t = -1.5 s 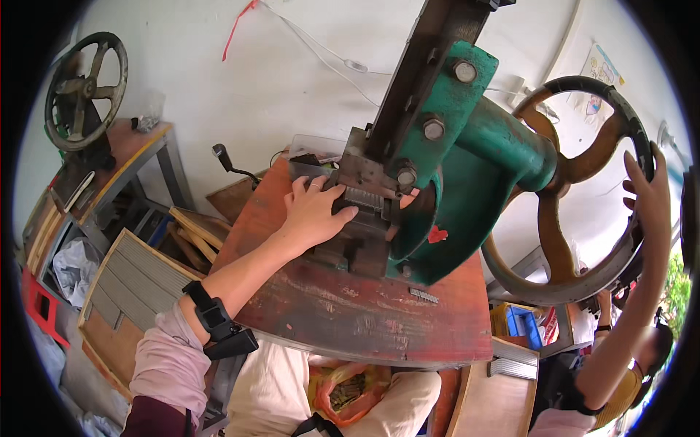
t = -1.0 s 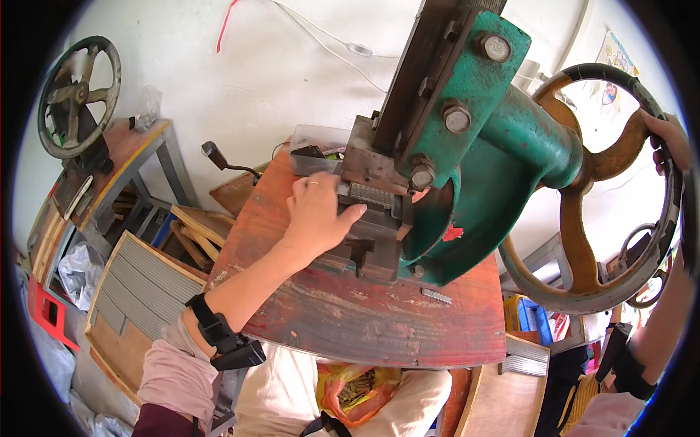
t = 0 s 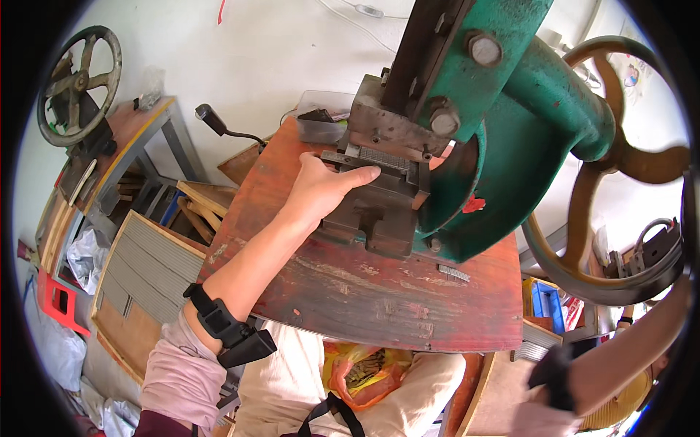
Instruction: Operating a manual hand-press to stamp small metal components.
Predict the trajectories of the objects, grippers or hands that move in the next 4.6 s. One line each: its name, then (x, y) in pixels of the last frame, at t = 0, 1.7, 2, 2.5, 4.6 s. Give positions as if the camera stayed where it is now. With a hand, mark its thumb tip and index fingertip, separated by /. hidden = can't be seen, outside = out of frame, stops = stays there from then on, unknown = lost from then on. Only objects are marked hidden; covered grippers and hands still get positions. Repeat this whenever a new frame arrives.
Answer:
large spoked press handwheel: (615, 164) (612, 158) (618, 163) (592, 152) (593, 193)
flat metal bar: (361, 166) (309, 269) (306, 257) stops
bunch of small metal strips: (384, 161) (384, 161) (384, 161) hidden (337, 360)
left hand: (370, 170)/(345, 163) (300, 269)/(297, 250) (374, 217)/(374, 171) (333, 166)/(345, 143) (344, 341)/(350, 356)

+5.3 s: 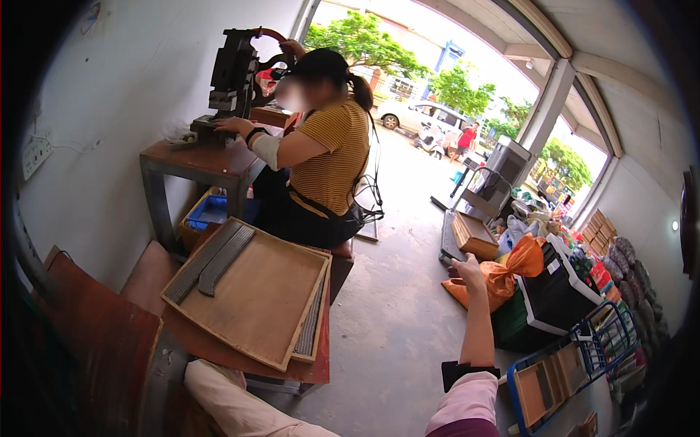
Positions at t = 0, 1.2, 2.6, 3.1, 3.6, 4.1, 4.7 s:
left hand: (209, 427)/(213, 428) (217, 432)/(219, 432) outside unknown
right hand: (451, 261)/(462, 254) (358, 325)/(360, 321) outside/(202, 433) outside outside outside outside

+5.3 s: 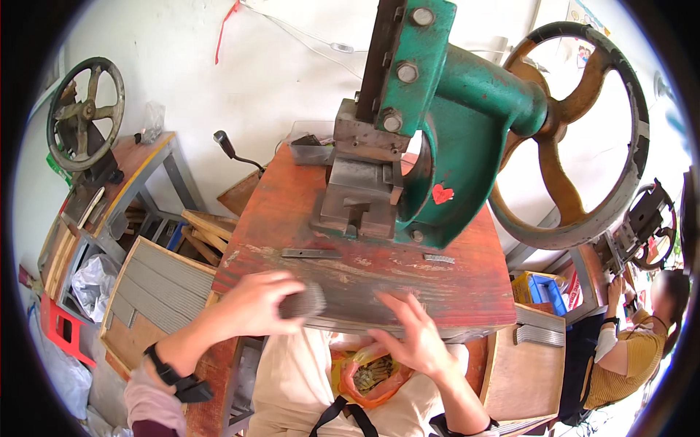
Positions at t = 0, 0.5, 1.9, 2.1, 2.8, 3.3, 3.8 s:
flat metal bar: (311, 253) (311, 253) (311, 253) (311, 253) (311, 253) (323, 231) (355, 182)
bunch of small metal strips: (303, 302) (352, 298) (348, 296) (347, 289) (362, 169) stops
left hand: (294, 322)/(295, 291) (342, 314)/(346, 273) (336, 316)/(342, 277) (337, 307)/(342, 266) (328, 182)/(317, 144) (305, 235)/(307, 222) (343, 182)/(338, 164)
right hand: (378, 332)/(383, 293) (363, 314)/(368, 272) (361, 313)/(364, 277) (363, 305)/(370, 261) (376, 179)/(405, 148) (376, 178)/(405, 149) (427, 268)/(445, 239)

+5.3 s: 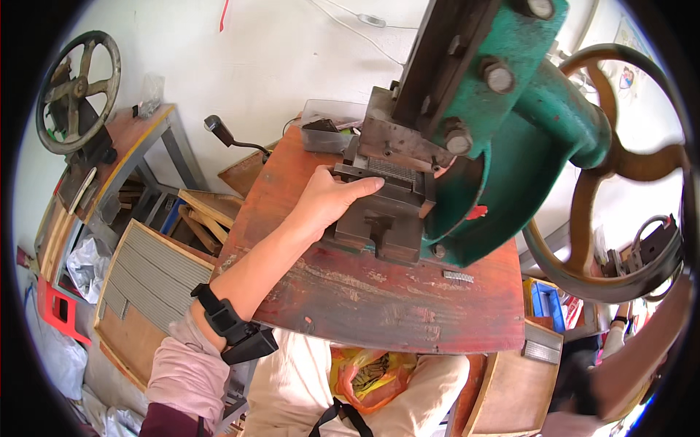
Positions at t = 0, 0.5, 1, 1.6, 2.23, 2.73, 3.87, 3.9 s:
flat metal bar: (372, 178) (373, 178) (373, 176) (320, 290) (313, 287) stops
bunch of small metal strips: (392, 170) (392, 170) (392, 170) (392, 170) (396, 180) (390, 179) (400, 372) (401, 373)
left hand: (381, 183)/(371, 179) (382, 183)/(371, 178) (380, 186)/(365, 173) (300, 294)/(298, 279) (401, 210)/(396, 168) (398, 205)/(398, 175) (394, 345)/(425, 343) (396, 346)/(427, 346)
right hand: (667, 174)/(667, 197) (680, 211)/(675, 228) (643, 250)/(646, 248) unknown

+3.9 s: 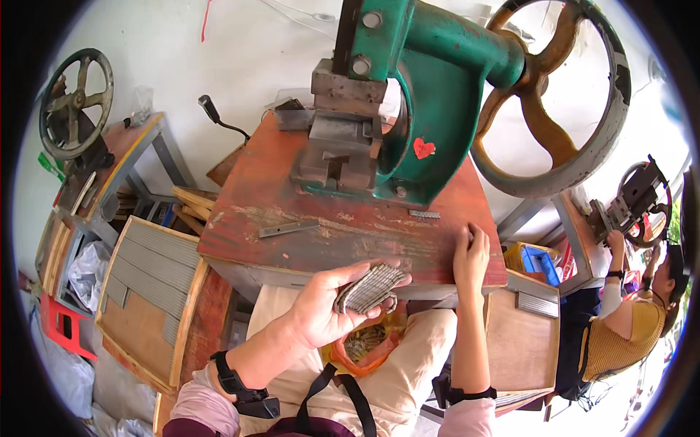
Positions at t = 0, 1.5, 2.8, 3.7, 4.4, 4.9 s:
bunch of small metal strips: hidden (119, 294) (132, 305) (162, 279) (335, 249) (333, 248)
left hand: (362, 263)/(394, 265) (147, 300)/(142, 291) (139, 320)/(128, 305) (164, 297)/(168, 278) (325, 273)/(327, 225) (326, 271)/(329, 224)
right hand: (468, 231)/(476, 224) (460, 236)/(471, 233) (468, 234)/(478, 234) (459, 243)/(464, 239) (345, 267)/(349, 224) (348, 270)/(349, 231)

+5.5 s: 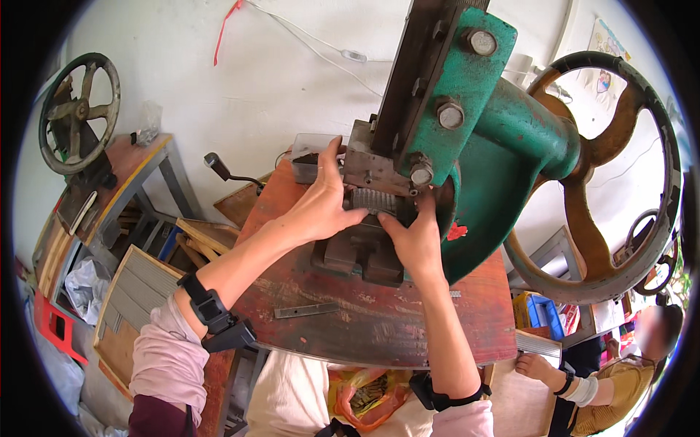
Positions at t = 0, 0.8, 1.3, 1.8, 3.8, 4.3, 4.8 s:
flat metal bar: (305, 310) (316, 270) (362, 209) stops
left hand: (361, 207)/(335, 132) (303, 278)/(303, 263) (349, 212)/(337, 185) (349, 211)/(339, 182) (362, 213)/(357, 215) (361, 214)/(358, 215) (359, 205)/(358, 211)
right hand: (381, 217)/(419, 183) (387, 209)/(415, 182) (426, 311)/(443, 289) (430, 322)/(435, 311) (641, 240)/(640, 237) (585, 275)/(590, 279) (655, 200)/(643, 226)

